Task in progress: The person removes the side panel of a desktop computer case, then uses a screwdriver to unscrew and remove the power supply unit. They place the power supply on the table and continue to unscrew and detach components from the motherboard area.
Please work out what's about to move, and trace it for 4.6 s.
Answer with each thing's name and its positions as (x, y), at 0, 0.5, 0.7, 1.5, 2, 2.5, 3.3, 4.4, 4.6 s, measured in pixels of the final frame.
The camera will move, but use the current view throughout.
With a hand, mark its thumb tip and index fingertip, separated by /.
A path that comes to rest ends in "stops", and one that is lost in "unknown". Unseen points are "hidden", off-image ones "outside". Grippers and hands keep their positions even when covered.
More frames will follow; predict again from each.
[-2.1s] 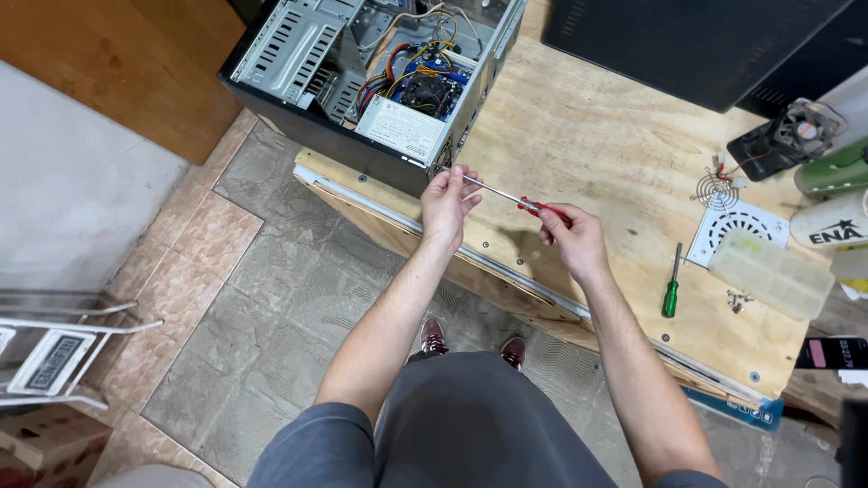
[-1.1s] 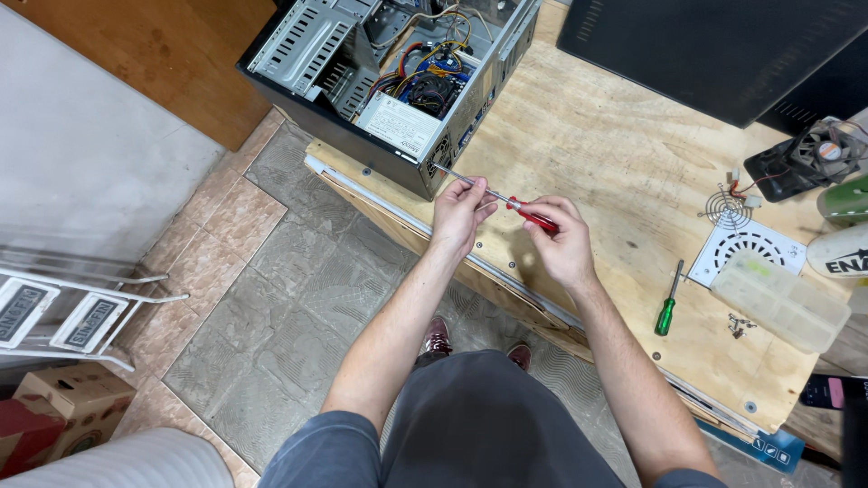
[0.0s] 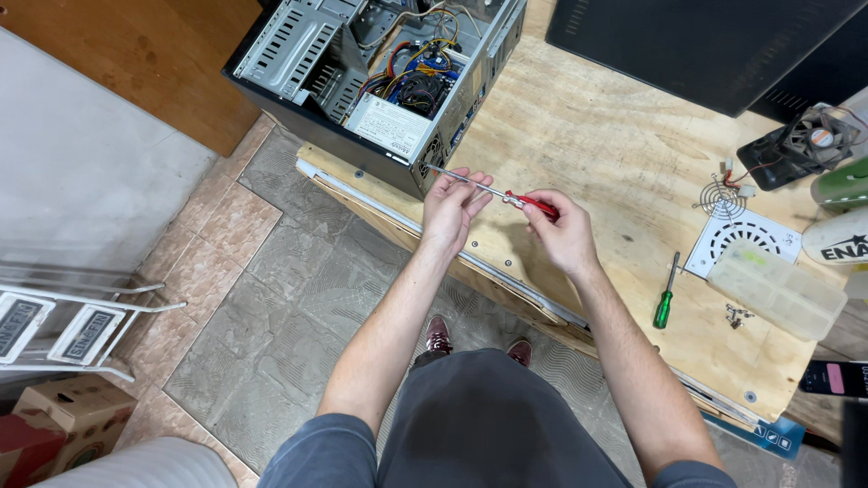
red-handled screwdriver: (494, 191) (493, 191) (492, 190) (494, 191) (496, 188) (498, 195) (547, 225) (863, 392) (858, 395)
small metal screw: (429, 167) (428, 165) (429, 166) (427, 166) (427, 165) (435, 169) (494, 178) hidden hidden
left hand: (475, 183)/(467, 168) (473, 180)/(467, 166) (470, 175)/(466, 168) (468, 173)/(466, 166) (463, 171)/(462, 167) (469, 183)/(462, 166) (490, 173)/(493, 172) (716, 328)/(714, 326) (722, 324)/(720, 324)
right hand: (528, 203)/(527, 197) (532, 198)/(523, 199) (521, 210)/(522, 194) (520, 204)/(533, 178) (517, 212)/(531, 177) (529, 202)/(525, 198) (577, 240)/(573, 237) outside/(846, 428) outside/(847, 434)

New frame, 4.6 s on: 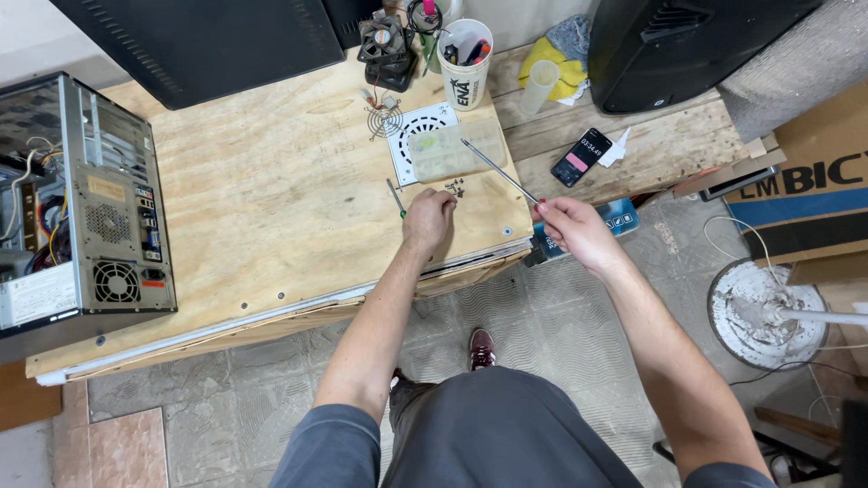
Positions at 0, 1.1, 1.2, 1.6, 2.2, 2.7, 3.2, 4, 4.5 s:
red-handled screwdriver: (517, 184) (344, 244) (309, 257) (249, 263) (237, 239) (233, 241) (233, 242) (231, 247) (226, 248)
left hand: (452, 203)/(453, 204) (292, 237)/(297, 231) (263, 257)/(267, 250) (206, 273)/(209, 269) (191, 251)/(196, 247) (190, 253)/(194, 250) (189, 252)/(193, 253) (201, 250)/(204, 249) (198, 246)/(205, 250)
right hand: (543, 205)/(535, 213) (357, 246)/(361, 254) (322, 260)/(326, 267) (271, 265)/(270, 255) (255, 226)/(257, 228) (253, 225)/(260, 233) (251, 218)/(264, 239) (248, 223)/(257, 230) (241, 246)/(242, 231)

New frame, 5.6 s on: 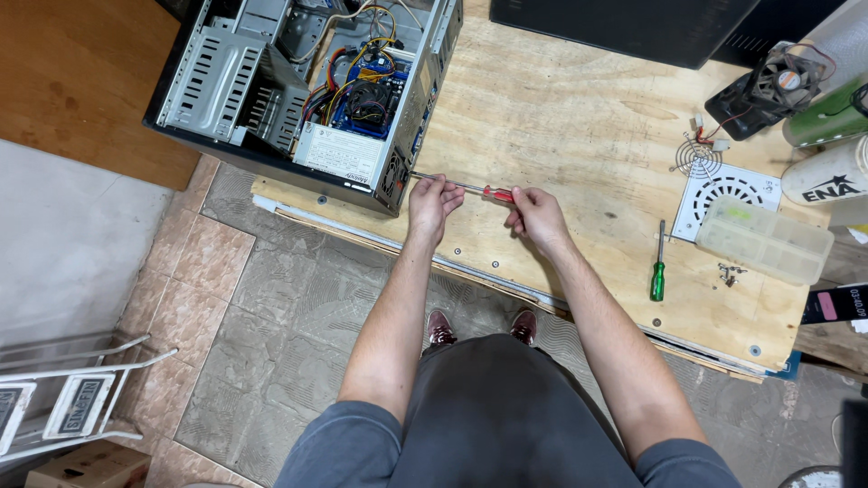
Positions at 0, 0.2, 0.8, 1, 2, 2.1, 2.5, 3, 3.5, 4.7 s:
red-handled screwdriver: (473, 188) (474, 185) (472, 187) (473, 188) (475, 187) (475, 186) (473, 187) (478, 190) (505, 196) outside
small metal screw: (411, 174) (412, 173) (411, 172) (412, 175) (412, 174) (412, 173) (412, 174) (417, 174) (450, 165) hidden
left hand: (442, 174)/(446, 176) (441, 170)/(446, 177) (442, 170)/(442, 172) (443, 172)/(442, 172) (441, 173)/(439, 170) (441, 174)/(437, 169) (441, 173)/(441, 172) (447, 177)/(444, 171) (440, 161)/(450, 162) (696, 283)/(696, 281)
right hand: (518, 183)/(509, 198) (506, 200)/(510, 185) (500, 204)/(504, 189) (503, 193)/(511, 183) (514, 182)/(509, 191) (510, 186)/(509, 192) (500, 202)/(510, 186) (511, 197)/(511, 193) (544, 209)/(541, 204) (834, 365)/(829, 355)

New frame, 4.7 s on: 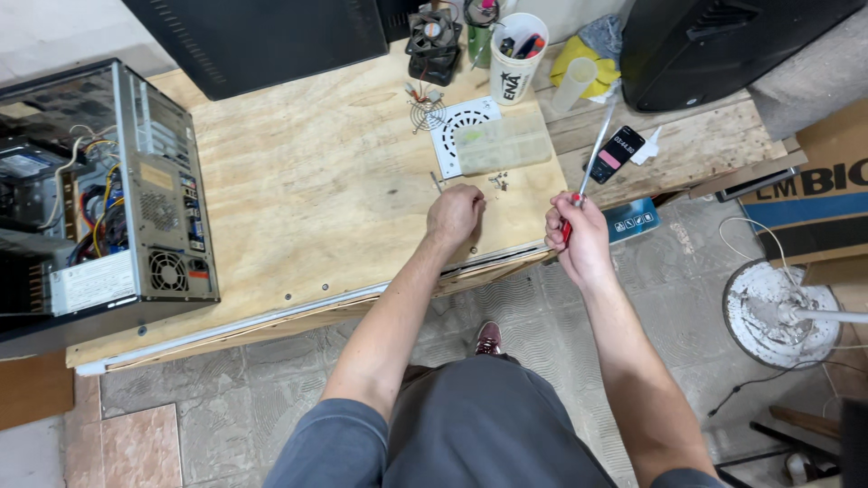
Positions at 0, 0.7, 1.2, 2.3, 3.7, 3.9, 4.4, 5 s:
red-handled screwdriver: (585, 183) (633, 159) (591, 168) (493, 191) (477, 205) stops
gray power supply with cables: (95, 282) (95, 282) (95, 282) (95, 282) (113, 279) (115, 282) (125, 274) (100, 266)
left hand: (482, 201)/(484, 200) (494, 201)/(493, 197) (495, 201)/(494, 196) (471, 213)/(463, 202) (100, 256)/(90, 248) (92, 269)/(79, 256) (99, 267)/(96, 249) (84, 289)/(97, 244)
right hand: (562, 201)/(557, 196) (603, 186)/(598, 183) (574, 189)/(569, 189) (502, 213)/(501, 208) (202, 271)/(198, 268) (121, 282)/(113, 272) (105, 280)/(98, 251) (80, 277)/(83, 249)

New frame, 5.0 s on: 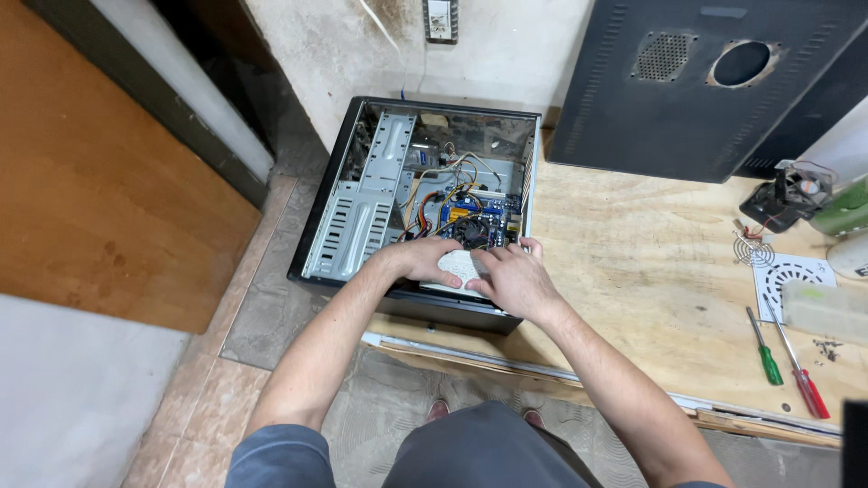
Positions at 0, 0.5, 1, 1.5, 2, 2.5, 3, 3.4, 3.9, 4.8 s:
gray power supply with cables: (464, 270) (454, 270) (444, 239) (507, 224) (530, 256) (544, 239) (545, 239) (549, 240) (558, 239) (595, 234)
left hand: (467, 287)/(464, 250) (438, 298)/(466, 243) (427, 249)/(444, 191) (411, 163)/(456, 210) (481, 175)/(486, 162) (478, 146)/(468, 142) (441, 163)/(449, 162) (450, 180)/(446, 170) (448, 167)/(461, 148) (586, 151)/(606, 104)
right hand: (472, 277)/(476, 254) (468, 293)/(470, 251) (461, 272)/(467, 197) (513, 270)/(521, 187) (538, 308)/(536, 228) (549, 286)/(560, 208) (543, 283)/(553, 211) (544, 270)/(555, 204) (552, 270)/(565, 206) (592, 285)/(626, 215)

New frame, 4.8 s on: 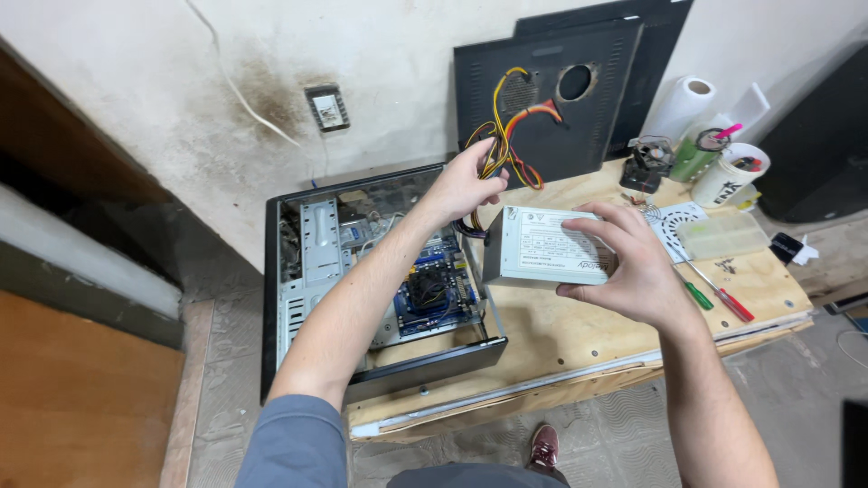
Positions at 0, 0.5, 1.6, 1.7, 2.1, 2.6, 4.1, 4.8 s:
gray power supply with cables: (547, 248) (586, 255) (599, 199) (600, 197) (600, 185) stops
left hand: (505, 184)/(503, 143) (554, 206)/(561, 186) (601, 177)/(580, 180) (600, 173)/(578, 177) (598, 162)/(579, 166) (582, 203)/(576, 199) (418, 325)/(410, 322) (414, 324)/(403, 322)
right hand: (561, 291)/(565, 224) (603, 286)/(610, 229) (614, 213)/(604, 174) (617, 208)/(607, 168) (618, 200)/(607, 160) (598, 215)/(597, 195) (451, 340)/(456, 335) (445, 341)/(447, 331)

